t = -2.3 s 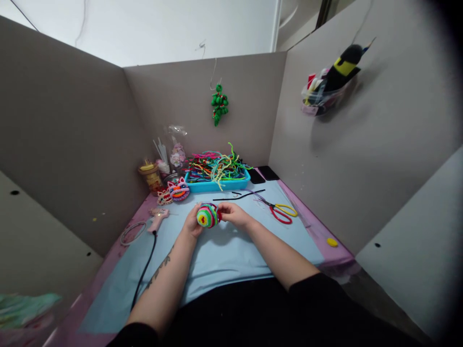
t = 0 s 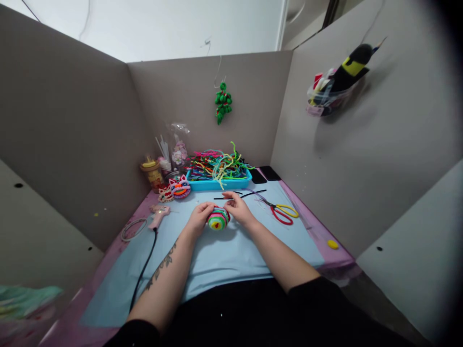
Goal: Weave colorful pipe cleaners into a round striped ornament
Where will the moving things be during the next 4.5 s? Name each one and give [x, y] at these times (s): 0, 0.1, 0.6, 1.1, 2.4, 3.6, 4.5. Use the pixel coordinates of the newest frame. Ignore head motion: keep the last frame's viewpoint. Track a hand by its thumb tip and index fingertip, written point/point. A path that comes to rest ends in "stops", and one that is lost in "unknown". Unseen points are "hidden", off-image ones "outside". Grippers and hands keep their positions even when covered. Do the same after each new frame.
right hand: [224, 206]/[222, 196] [224, 203]/[225, 197] [223, 204]/[225, 208] [221, 207]/[224, 212] [223, 213]/[218, 209] [221, 216]/[221, 215] [223, 208]/[225, 205]

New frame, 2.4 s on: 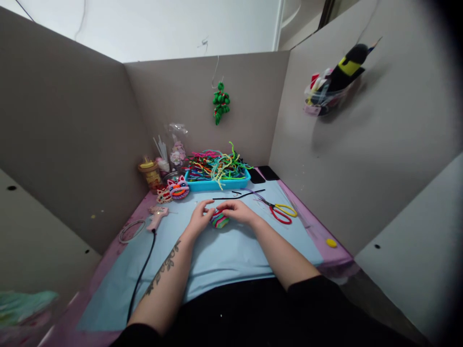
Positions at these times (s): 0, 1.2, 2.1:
left hand: [215, 208]/[215, 204] [218, 209]/[217, 210] [218, 211]/[217, 214]

